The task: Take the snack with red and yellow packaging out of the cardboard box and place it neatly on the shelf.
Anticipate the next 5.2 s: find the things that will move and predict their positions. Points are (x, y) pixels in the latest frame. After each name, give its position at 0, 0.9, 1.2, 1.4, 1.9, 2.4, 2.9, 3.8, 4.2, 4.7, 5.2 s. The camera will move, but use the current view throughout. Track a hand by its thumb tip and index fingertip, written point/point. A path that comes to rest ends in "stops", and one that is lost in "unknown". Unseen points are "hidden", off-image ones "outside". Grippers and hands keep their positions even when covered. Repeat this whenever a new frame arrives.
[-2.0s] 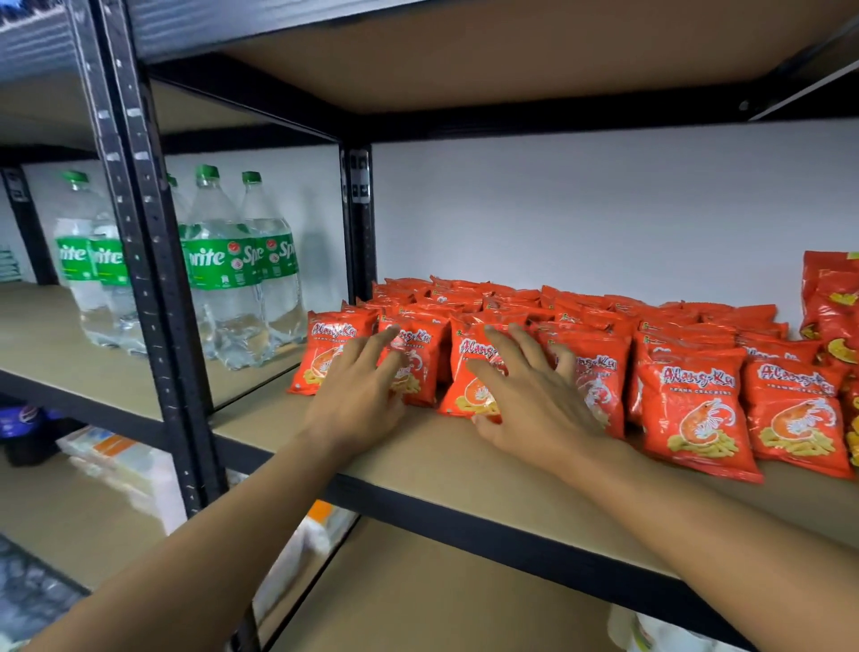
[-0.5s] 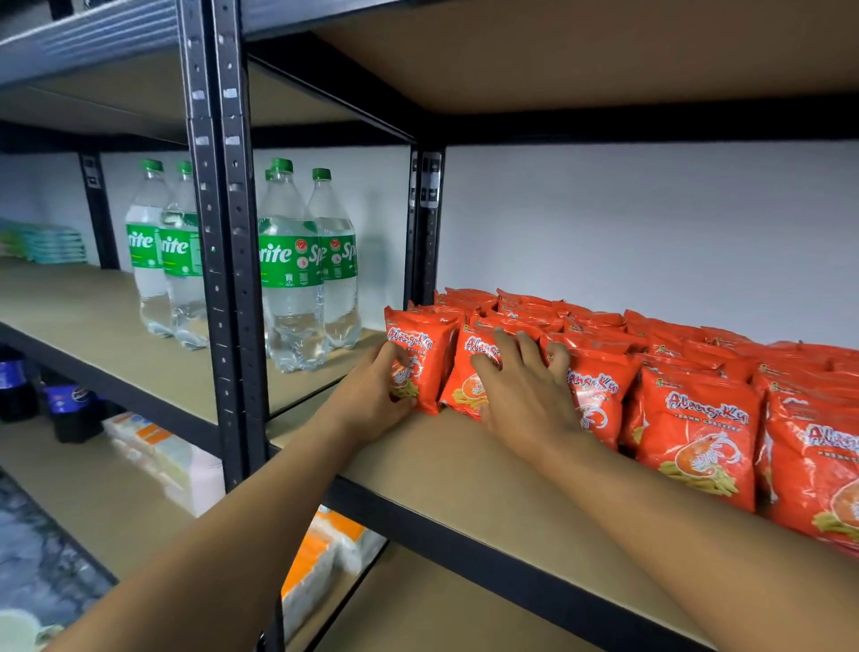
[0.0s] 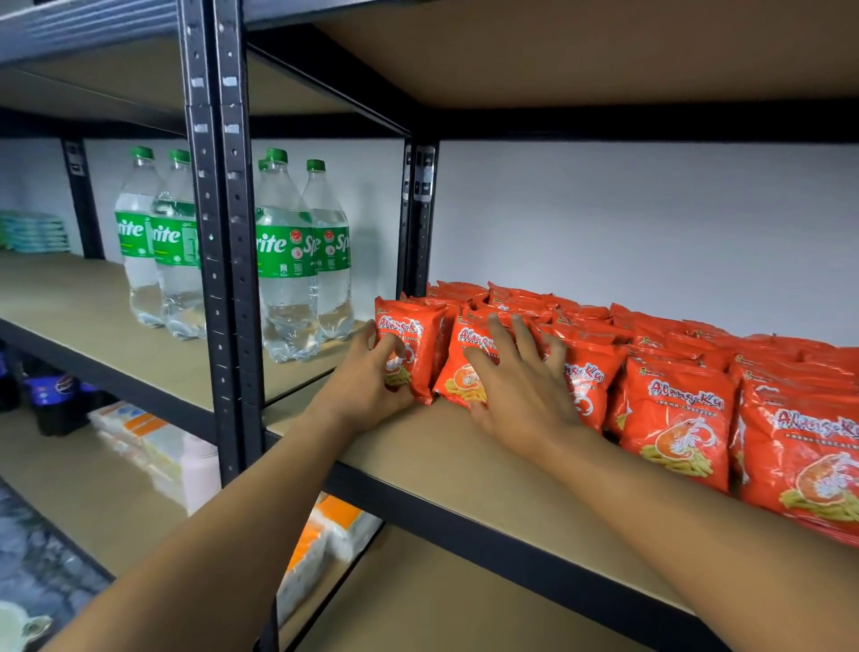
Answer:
small red prawn cracker packet: (678, 422) (645, 406) (651, 415) (666, 416) (667, 419) (667, 415) (670, 415) (668, 419) (669, 417) (676, 418) (696, 423)
small red prawn cracker packet: (805, 460) (805, 460) (805, 460) (805, 460) (791, 458) (827, 465) stops
left hand: (417, 395)/(403, 358) (560, 425)/(558, 387) (571, 440)/(577, 412) (628, 454)/(624, 416) (671, 473)/(673, 432) (697, 469)/(689, 428) (697, 470)/(690, 431) (689, 467)/(683, 425) (689, 467)/(686, 423) (695, 466)/(695, 421) (761, 480)/(746, 432)
right hand: (479, 399)/(474, 352) (631, 444)/(623, 386) (679, 471)/(666, 411) (705, 474)/(690, 403) (801, 516)/(764, 422) (724, 343)/(698, 333) (710, 355)/(696, 358) (672, 334)/(663, 339) (693, 350)/(677, 347) (695, 345)/(672, 339) (853, 369)/(826, 366)

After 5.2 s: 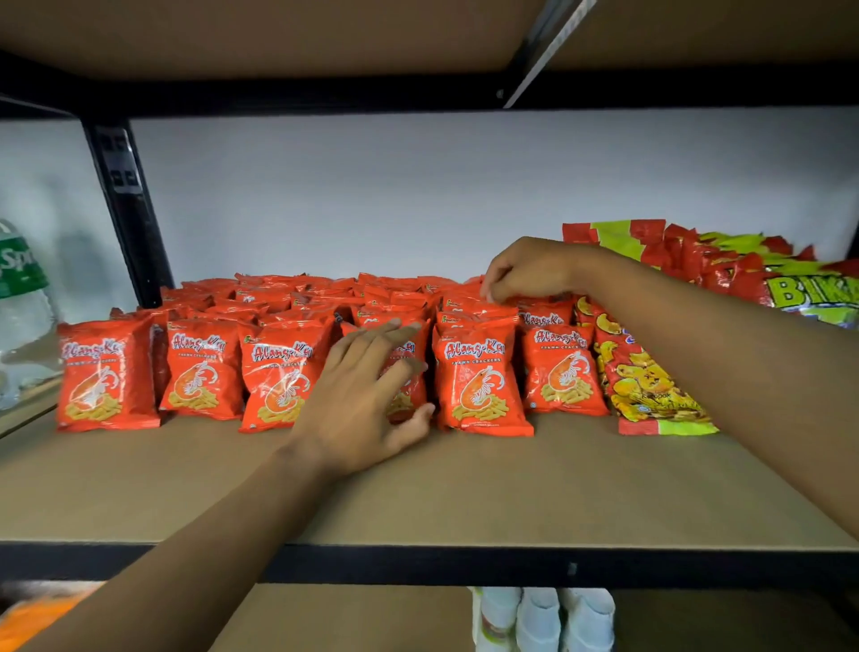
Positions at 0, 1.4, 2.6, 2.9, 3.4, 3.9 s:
left hand: (429, 406)/(417, 370) (494, 409)/(496, 385) (491, 408)/(493, 386) stops
right hand: (496, 297)/(482, 298) (488, 293)/(480, 294) (481, 296)/(472, 286) (479, 279)/(491, 283) (501, 285)/(477, 293) (484, 297)/(471, 294)

